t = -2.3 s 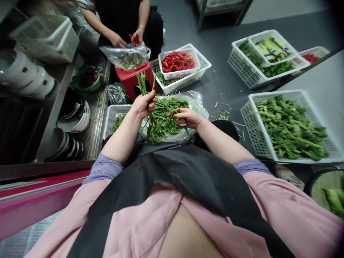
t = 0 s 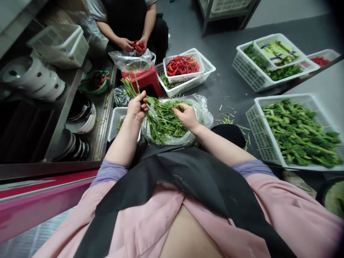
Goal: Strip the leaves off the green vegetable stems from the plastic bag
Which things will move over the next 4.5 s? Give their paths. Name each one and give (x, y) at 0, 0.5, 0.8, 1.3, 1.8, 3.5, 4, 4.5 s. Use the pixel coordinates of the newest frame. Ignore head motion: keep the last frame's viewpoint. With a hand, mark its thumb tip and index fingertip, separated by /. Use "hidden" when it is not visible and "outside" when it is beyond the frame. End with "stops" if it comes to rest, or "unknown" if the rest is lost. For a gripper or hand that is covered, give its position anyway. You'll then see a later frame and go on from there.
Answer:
bunch of leafy green stems: (142, 108) (144, 106) (149, 112) (159, 113) (160, 115) (160, 118) (160, 112) (156, 117)
left hand: (147, 86)/(144, 98) (152, 89)/(144, 97) (158, 93)/(148, 100) (171, 100)/(164, 105) (172, 100)/(168, 106) (176, 110)/(166, 111) (171, 108)/(165, 108) (171, 109)/(168, 112)
right hand: (171, 111)/(171, 113) (173, 111)/(172, 114) (175, 120)/(175, 118) (169, 113)/(171, 113) (173, 104)/(174, 110) (171, 113)/(172, 116) (177, 112)/(182, 113) (178, 115)/(180, 114)

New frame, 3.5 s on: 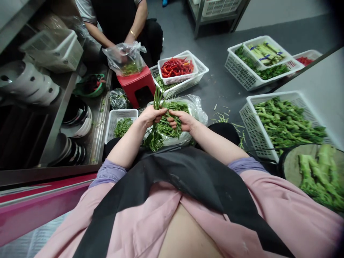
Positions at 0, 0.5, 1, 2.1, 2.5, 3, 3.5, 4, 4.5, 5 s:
bunch of leafy green stems: (156, 118) (156, 112) (153, 117) (153, 111) (152, 107) (156, 110) (156, 106) (142, 102) (142, 105) (121, 96)
handful of stripped green leaves: hidden hidden hidden hidden hidden hidden hidden (178, 99) (176, 103) (183, 107)
left hand: (171, 109)/(162, 111) (167, 108)/(161, 107) (167, 109)/(164, 112) (162, 97)/(161, 99) (157, 105)/(156, 100) (161, 98)/(160, 99) (165, 100)/(162, 96) (144, 86)/(140, 91) (150, 95)/(147, 97) (119, 84)/(120, 89)
right hand: (166, 113)/(168, 115) (173, 111)/(177, 113) (174, 114)/(176, 114) (159, 108)/(162, 108) (174, 98)/(174, 101) (162, 110)/(161, 108) (158, 106)/(158, 106) (168, 104)/(169, 104) (169, 110)/(170, 110) (175, 106)/(174, 108)

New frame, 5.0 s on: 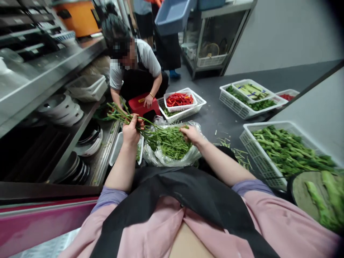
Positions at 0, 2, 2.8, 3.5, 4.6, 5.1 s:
bunch of leafy green stems: (138, 122) (136, 123) (147, 129) (153, 130) (155, 134) (162, 138)
handful of stripped green leaves: (186, 132) hidden (185, 137) (181, 140) (192, 138) (179, 145)
left hand: (138, 114)/(137, 117) (135, 110)/(137, 113) (149, 115)/(151, 120) (156, 119)/(157, 120) (164, 126)/(163, 130) (170, 131)/(170, 135)
right hand: (179, 131)/(179, 133) (184, 148)/(185, 146) (181, 127)/(183, 130) (172, 136)/(173, 138) (188, 124)/(195, 128) (170, 139)/(172, 140)

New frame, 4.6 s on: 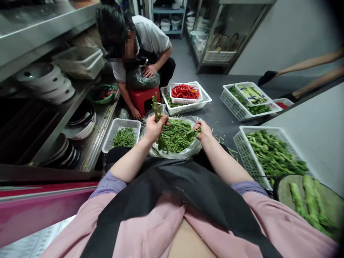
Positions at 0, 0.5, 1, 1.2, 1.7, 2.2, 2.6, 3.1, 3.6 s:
bunch of leafy green stems: (159, 123) (164, 129) (161, 130) (167, 137) (155, 129) (156, 121) (145, 115) (150, 115) (158, 119)
handful of stripped green leaves: (193, 133) (182, 138) (173, 116) (170, 109) hidden hidden hidden hidden hidden
left hand: (170, 116)/(168, 120) (176, 123)/(173, 126) (169, 126)/(170, 131) (174, 135)/(173, 140) (160, 123)/(162, 128) (164, 112)/(163, 113) (147, 101)/(148, 105) (149, 98)/(152, 103) (160, 103)/(159, 108)
right hand: (192, 117)/(198, 123) (173, 131)/(175, 133) unknown

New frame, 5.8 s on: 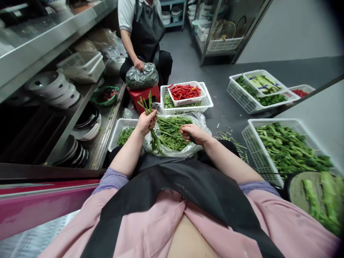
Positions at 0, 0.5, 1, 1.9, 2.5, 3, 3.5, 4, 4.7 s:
bunch of leafy green stems: (151, 120) (145, 116) (153, 121) (162, 128) (155, 139) (161, 124) (159, 120) (146, 117) (145, 120)
left hand: (158, 112)/(155, 114) (150, 103)/(148, 108) (161, 109)/(158, 114) (174, 121)/(168, 124) (173, 131)/(169, 131) (169, 112)/(167, 114) (167, 111)/(163, 120) (147, 96)/(146, 109) (141, 100)/(142, 110)
right hand: (179, 130)/(182, 133) (190, 124)/(194, 127) (177, 132)/(179, 134) (176, 130)/(178, 132) (182, 133)/(181, 132) (164, 136)/(164, 135) (174, 128)/(175, 130) (174, 133)/(178, 136) (189, 144)/(186, 139)

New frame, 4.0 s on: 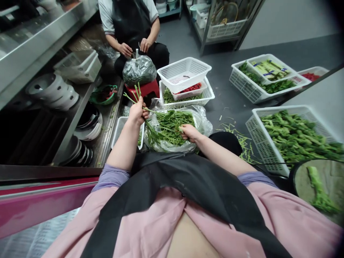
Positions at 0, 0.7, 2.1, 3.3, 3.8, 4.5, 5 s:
bunch of leafy green stems: (144, 113) (143, 116) (158, 122) (162, 125) (166, 128) (162, 122) (157, 121)
left hand: (143, 92)/(143, 106) (138, 96)/(139, 107) (165, 104)/(161, 114) (174, 116)/(169, 120) (178, 122)/(173, 125) (167, 103)/(168, 110) (165, 105)/(161, 112)
right hand: (173, 128)/(178, 131) (189, 138)/(187, 133) (182, 121)/(185, 122) (173, 126)/(175, 128) (178, 129)/(182, 131) (170, 138)/(172, 137) (179, 127)/(181, 128)

